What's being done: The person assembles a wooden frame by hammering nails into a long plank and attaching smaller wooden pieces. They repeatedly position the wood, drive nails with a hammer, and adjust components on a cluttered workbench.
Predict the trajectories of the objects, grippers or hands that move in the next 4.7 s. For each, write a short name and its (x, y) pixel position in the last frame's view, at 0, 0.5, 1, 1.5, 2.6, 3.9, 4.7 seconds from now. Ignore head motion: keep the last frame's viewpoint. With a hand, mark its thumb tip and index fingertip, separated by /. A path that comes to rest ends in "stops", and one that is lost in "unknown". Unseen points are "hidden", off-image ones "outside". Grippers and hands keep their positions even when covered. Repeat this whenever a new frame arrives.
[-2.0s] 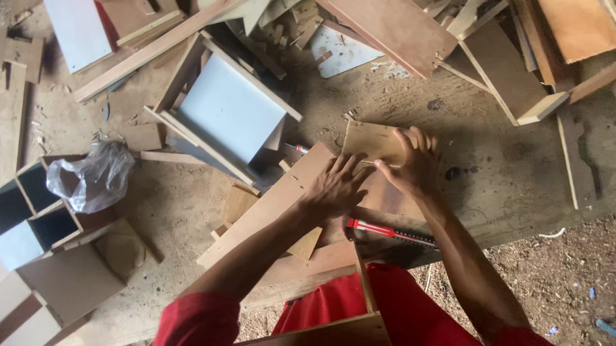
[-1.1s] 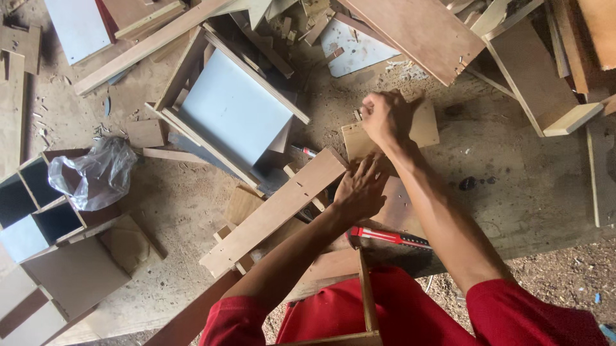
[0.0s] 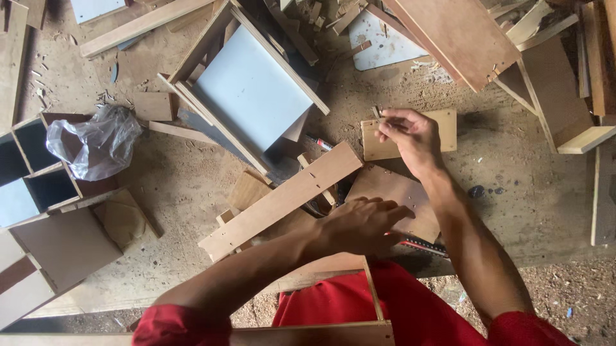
wooden frame with long plank: (260, 336) (260, 336) (260, 336) (260, 336) (260, 336) (260, 336) (164, 267)
narrow wooden rack with crosspieces: (281, 201) (281, 201) (281, 201) (281, 201) (267, 200) (228, 200) (228, 200)
stained brown plywood panel with lip: (395, 195) (395, 195) (395, 195) (395, 195) (402, 183) (469, 174) (469, 174)
left hand: (397, 240)/(406, 214) (360, 226)/(366, 218) (347, 237)/(350, 228) (348, 232)/(350, 228) (284, 188)/(307, 154) (333, 314)/(326, 283) (264, 304)/(237, 251)
right hand: (383, 127)/(384, 114) (371, 214)/(373, 197) (366, 240)/(357, 236) (356, 238)/(354, 236) (400, 214)/(423, 164) (386, 157)/(391, 129) (378, 222)/(365, 208)

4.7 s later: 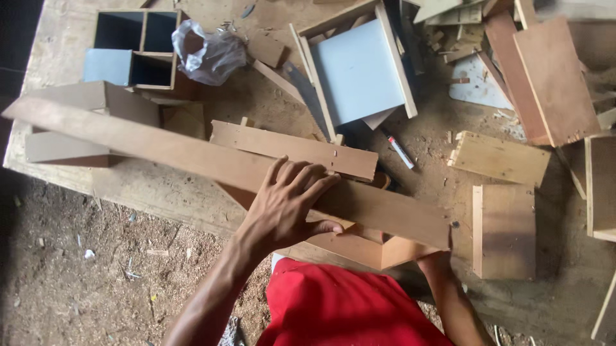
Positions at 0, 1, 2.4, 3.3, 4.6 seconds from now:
wooden frame with long plank: (245, 171) (217, 106) (104, 31) (104, 31) (222, 84)
clear plastic bag of nails: (210, 54) (210, 54) (242, 71) (266, 91) (240, 83)
left hand: (339, 228)/(331, 176) (285, 128)/(299, 112) (234, 80)/(238, 58) (244, 101)/(244, 66) (319, 134)/(323, 123)
right hand: (435, 215)/(422, 201) (400, 124)/(416, 118) (268, 95)/(274, 76) (280, 97)/(284, 104) (403, 146)/(406, 146)

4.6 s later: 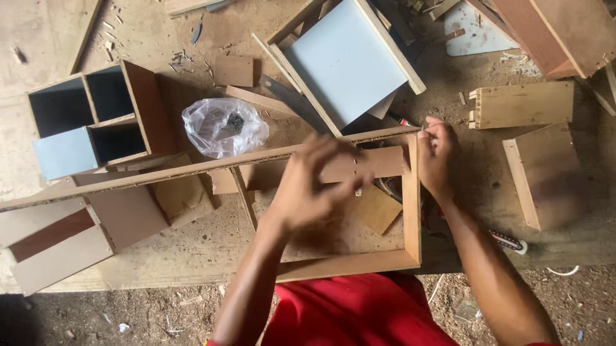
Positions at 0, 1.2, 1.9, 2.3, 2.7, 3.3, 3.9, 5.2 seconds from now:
wooden frame with long plank: (236, 161) outside outside outside outside outside outside outside
small nail: (424, 126) (517, 226) (537, 248) (526, 234) (530, 242) (522, 244) (488, 231) hidden
left hand: (367, 181)/(360, 160) (425, 323)/(420, 268) (432, 328)/(437, 276) (435, 332)/(438, 276) (429, 331)/(437, 279) (428, 336)/(427, 280) (506, 335)/(520, 272) (540, 315)/(553, 311)
right hand: (424, 133)/(426, 133) (524, 234)/(512, 235) (525, 266)/(544, 263) (529, 240)/(516, 242) (533, 251)/(523, 246) (525, 250)/(518, 251) (496, 229)/(489, 229) (482, 299)/(503, 258)

